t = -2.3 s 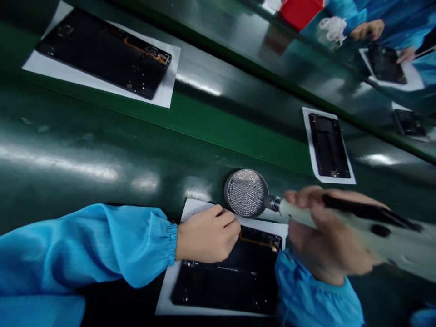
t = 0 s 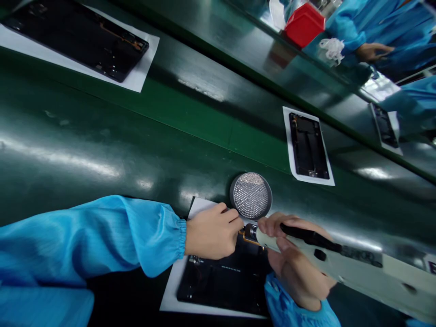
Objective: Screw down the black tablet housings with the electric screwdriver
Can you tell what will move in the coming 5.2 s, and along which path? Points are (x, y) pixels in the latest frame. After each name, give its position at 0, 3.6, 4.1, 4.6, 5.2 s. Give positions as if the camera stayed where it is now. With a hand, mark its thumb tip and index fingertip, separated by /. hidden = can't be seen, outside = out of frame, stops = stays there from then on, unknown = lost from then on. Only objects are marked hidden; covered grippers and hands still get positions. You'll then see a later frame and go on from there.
white electric screwdriver: (344, 263) hidden hidden outside (353, 192)
black tablet housing on white sheet: (223, 268) (189, 89) stops
black tablet housing on white sheet: (309, 145) (286, 131) (314, 254) (242, 267) (237, 263)
left hand: (238, 235)/(229, 233) (270, 131)/(261, 132) (255, 219)/(258, 206) (222, 224)/(219, 227) (235, 228)/(225, 232)

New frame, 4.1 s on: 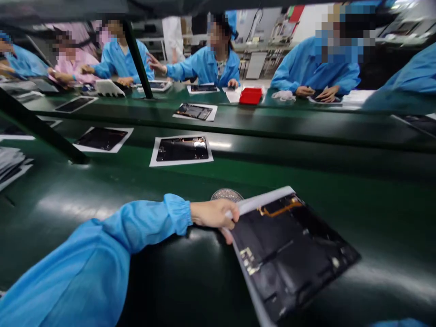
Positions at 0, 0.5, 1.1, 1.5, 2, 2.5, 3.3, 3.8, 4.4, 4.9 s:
white electric screwdriver: hidden (307, 194) (265, 182) (265, 182) (264, 204) (270, 235) (265, 236) (256, 230) (255, 232) (256, 234)
black tablet housing on white sheet: (290, 254) (228, 281) (219, 268) (217, 270) (219, 279) (222, 292) (220, 286) (220, 287) (216, 285) (215, 284)
left hand: (235, 230)/(236, 219) (210, 240)/(208, 244) (217, 239)/(213, 247) (216, 239)/(212, 247) (213, 243)/(212, 243) (232, 246)/(227, 249) (230, 257)/(228, 256) (229, 262)/(229, 258) (229, 259)/(226, 254) (229, 258)/(228, 255)

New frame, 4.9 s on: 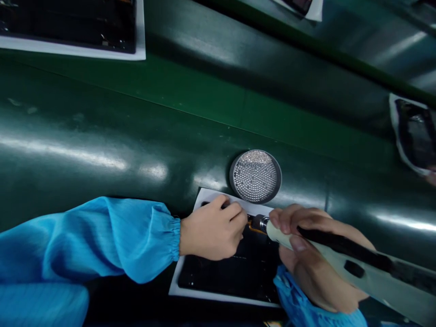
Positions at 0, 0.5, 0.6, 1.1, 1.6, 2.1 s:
white electric screwdriver: (354, 265) (420, 221) (435, 191) (417, 171) (414, 170) (376, 275)
right hand: (285, 234)/(301, 228) (356, 201)/(401, 187) (358, 174)/(392, 158) (313, 156)/(333, 144) (315, 156)/(335, 145) (302, 241)/(320, 226)

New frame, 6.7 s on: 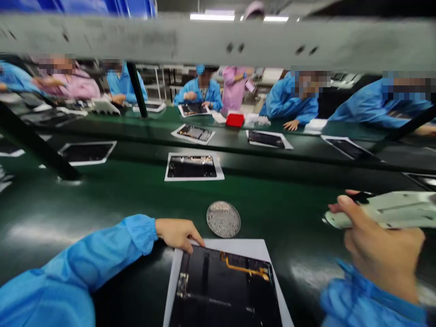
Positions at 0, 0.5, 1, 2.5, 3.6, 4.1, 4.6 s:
white electric screwdriver: (385, 211) (261, 194) (256, 195) (260, 237) (259, 238) (255, 241) (265, 199)
black tablet housing on white sheet: (225, 291) (218, 293) (216, 293) (218, 310) (217, 310) (215, 306) (217, 304)
left hand: (191, 256)/(206, 253) (208, 254)/(207, 257) (209, 256)/(210, 259) (225, 259)/(221, 260) (223, 270)/(217, 270) (223, 269)/(216, 270) (221, 269)/(223, 264)
right hand: (338, 201)/(352, 203) (235, 195)/(243, 190) (235, 198)/(239, 192) (234, 237)/(233, 226) (230, 240)/(232, 231) (226, 242)/(228, 236) (241, 198)/(247, 194)

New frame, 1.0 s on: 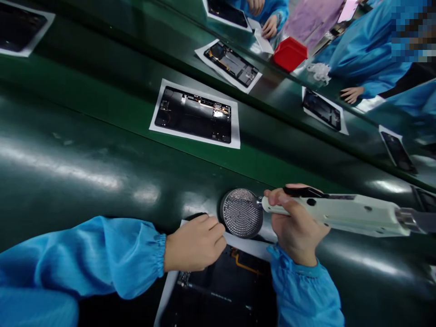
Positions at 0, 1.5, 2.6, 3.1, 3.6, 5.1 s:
white electric screwdriver: (337, 212) (357, 314) (329, 290) (332, 305) (369, 235) (343, 221)
black tablet housing on white sheet: (219, 289) (215, 293) (215, 295) (214, 295) (219, 299) (216, 297)
left hand: (214, 242)/(213, 244) (229, 244)/(224, 243) (227, 258)/(219, 253) (229, 259)/(218, 254) (229, 262)/(229, 253) (225, 265)/(226, 255)
right hand: (282, 195)/(292, 188) (278, 265)/(287, 257) (263, 257)/(269, 246) (258, 262)/(267, 259) (300, 205)/(314, 200) (289, 198)/(301, 193)

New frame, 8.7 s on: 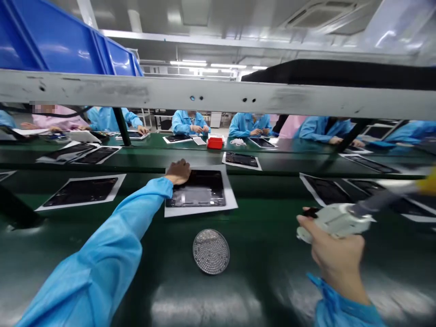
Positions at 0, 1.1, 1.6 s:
white electric screwdriver: (335, 223) hidden (262, 230)

